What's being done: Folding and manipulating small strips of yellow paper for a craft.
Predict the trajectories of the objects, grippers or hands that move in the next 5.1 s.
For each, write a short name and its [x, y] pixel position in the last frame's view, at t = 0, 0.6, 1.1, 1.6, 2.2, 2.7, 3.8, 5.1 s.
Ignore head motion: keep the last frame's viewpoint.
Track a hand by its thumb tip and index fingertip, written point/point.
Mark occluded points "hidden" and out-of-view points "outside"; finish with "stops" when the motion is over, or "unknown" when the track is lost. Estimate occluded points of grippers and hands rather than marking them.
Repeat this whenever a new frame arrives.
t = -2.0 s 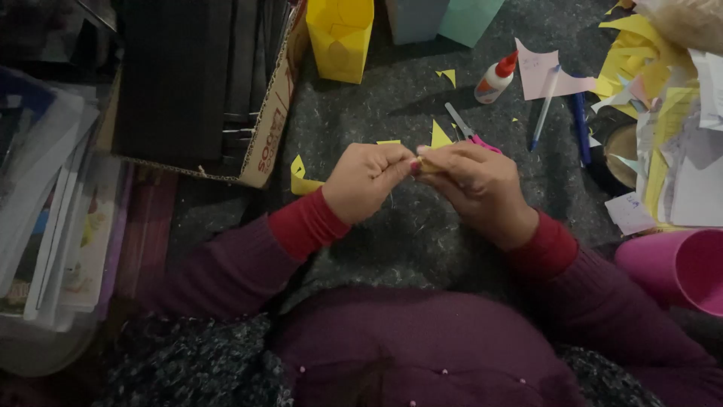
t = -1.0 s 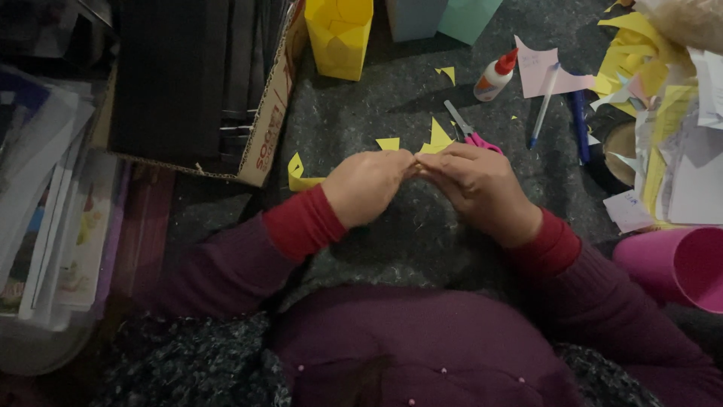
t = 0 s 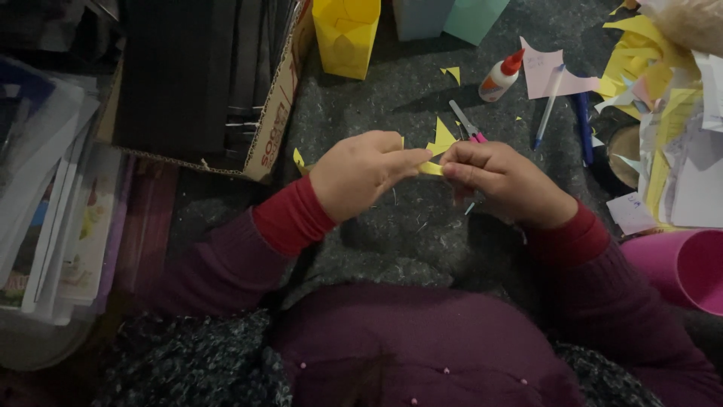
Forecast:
yellow paper strip: [427, 167] [328, 158] [320, 163] [328, 173] [417, 164] [418, 173] [414, 161] [422, 161]
left hand: [413, 162]/[423, 154] [411, 143]/[412, 148] [410, 154]/[407, 169] [414, 162]/[415, 156] [406, 156]/[398, 160] [393, 173]/[400, 176] [400, 167]/[397, 164] [401, 159]/[397, 167]
right hand: [446, 169]/[442, 184] [426, 173]/[417, 165] [433, 169]/[431, 166] [426, 158]/[422, 131] [426, 166]/[422, 140] [441, 172]/[438, 172] [431, 163]/[426, 157] [431, 164]/[434, 157]

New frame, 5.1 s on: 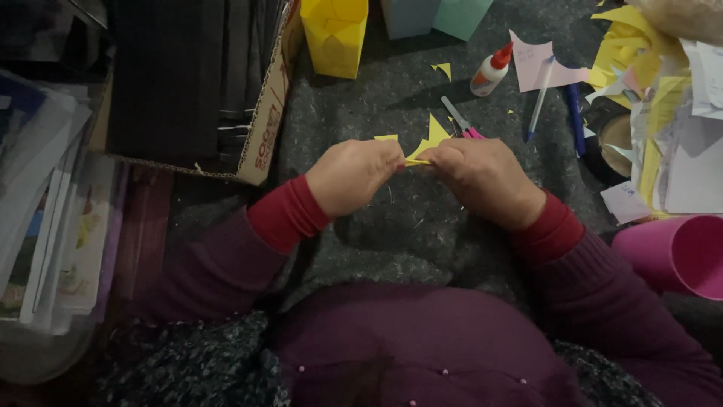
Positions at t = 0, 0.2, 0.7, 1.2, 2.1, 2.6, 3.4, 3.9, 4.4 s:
left hand: [395, 162]/[392, 170] [394, 162]/[400, 172] [399, 164]/[394, 185] [409, 170]/[410, 155] [392, 153]/[405, 156] [398, 154]/[411, 153] [398, 153]/[403, 171] [402, 165]/[415, 159] [419, 180]/[429, 162]
right hand: [425, 166]/[428, 159] [421, 166]/[407, 141] [420, 168]/[415, 161] [432, 160]/[430, 162] [429, 169]/[426, 171] [430, 172]/[427, 179] [423, 165]/[420, 155] [424, 168]/[421, 168] [427, 170]/[426, 193]

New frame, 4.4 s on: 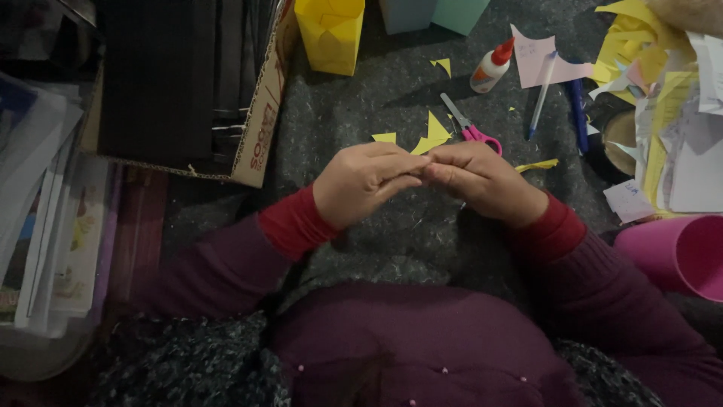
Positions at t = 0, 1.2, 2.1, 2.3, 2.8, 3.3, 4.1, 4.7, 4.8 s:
yellow paper strip: [427, 167] [415, 159] [414, 163] [412, 165] [417, 169] [412, 167] [428, 157] [417, 166] [419, 159]
left hand: [419, 179]/[430, 160] [402, 163]/[408, 159] [405, 167]/[413, 171] [403, 172]/[409, 169] [405, 171]/[414, 177] [403, 171]/[407, 184] [395, 160]/[405, 169] [403, 170]/[415, 175] [402, 162]/[415, 166]
right hand: [427, 169]/[427, 192] [422, 167]/[420, 155] [426, 166]/[410, 159] [431, 159]/[411, 148] [424, 164]/[411, 154] [423, 171]/[406, 160] [424, 172]/[423, 151] [419, 175]/[416, 155] [423, 171]/[422, 150]

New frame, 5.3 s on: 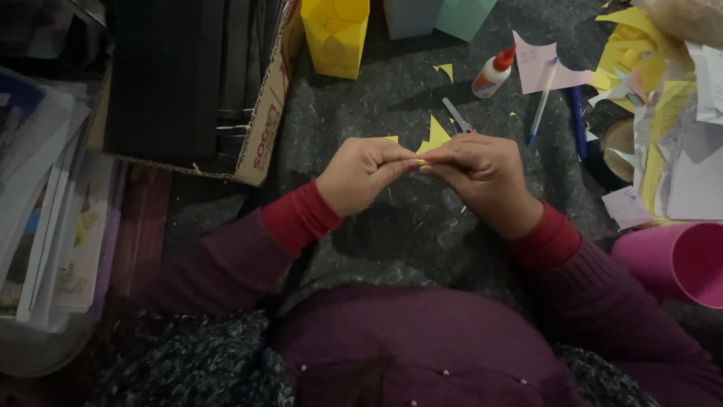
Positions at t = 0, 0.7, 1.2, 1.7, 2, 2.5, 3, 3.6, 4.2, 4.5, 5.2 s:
yellow paper strip: [421, 163] [411, 162] [419, 160] [421, 164] [442, 148] [419, 160] [411, 163] [423, 161] [418, 162] [421, 168] [417, 168]
left hand: [407, 162]/[418, 166] [408, 171]/[416, 153] [406, 152]/[392, 178] [407, 166]/[411, 170] [386, 139]/[389, 160] [412, 168]/[415, 146] [401, 157]/[399, 171] [410, 160]/[416, 159] [414, 165]/[417, 143] [415, 168]/[422, 157] [408, 168]/[402, 165]
right hand: [424, 167]/[423, 160] [431, 160]/[426, 154] [430, 162]/[426, 156] [427, 168]/[420, 163] [445, 148]/[445, 149] [436, 166]/[427, 115] [425, 168]/[414, 157] [432, 164]/[430, 161] [428, 168]/[425, 165] [426, 174]/[425, 171] [429, 169]/[420, 164]

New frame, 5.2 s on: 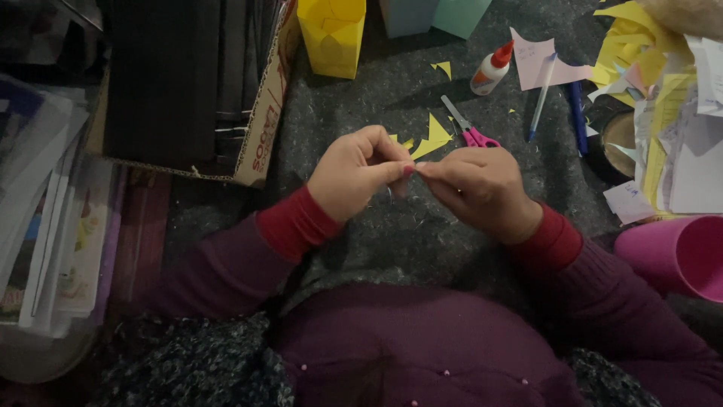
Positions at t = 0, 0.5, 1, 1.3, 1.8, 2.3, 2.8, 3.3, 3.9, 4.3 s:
yellow paper strip: [415, 168] [433, 175] [418, 166] [417, 172] [420, 176] [418, 170] [411, 166] [417, 172] [411, 167] [418, 178]
left hand: [406, 169]/[400, 166] [407, 160]/[426, 154] [404, 160]/[406, 168] [404, 167]/[400, 179] [405, 168]/[422, 158] [404, 167]/[406, 180] [398, 162]/[397, 179] [395, 160]/[416, 146] [396, 156]/[394, 174] [408, 173]/[416, 168]
right hand: [427, 169]/[417, 164] [431, 167]/[431, 173] [426, 172]/[423, 166] [427, 173]/[414, 164] [423, 181]/[429, 193] [416, 170]/[425, 164] [438, 164]/[429, 153] [420, 183]/[412, 189] [424, 172]/[416, 174] [425, 182]/[424, 199]

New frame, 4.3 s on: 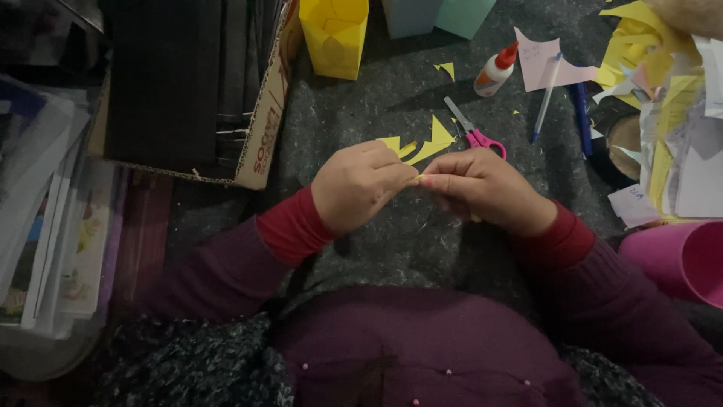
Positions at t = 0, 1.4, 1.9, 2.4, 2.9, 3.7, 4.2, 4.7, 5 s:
left hand: [411, 173]/[419, 168] [409, 180]/[411, 188] [418, 187]/[413, 162] [409, 181]/[416, 188] [413, 180]/[412, 162] [405, 174]/[406, 178] [409, 167]/[410, 159] [413, 182]/[417, 176] [405, 188]/[414, 188]
right hand: [427, 182]/[427, 198] [426, 175]/[405, 168] [423, 180]/[420, 189] [427, 174]/[412, 171] [428, 178]/[423, 186] [430, 167]/[413, 157] [435, 164]/[430, 190] [423, 193]/[422, 191] [426, 189]/[421, 190]

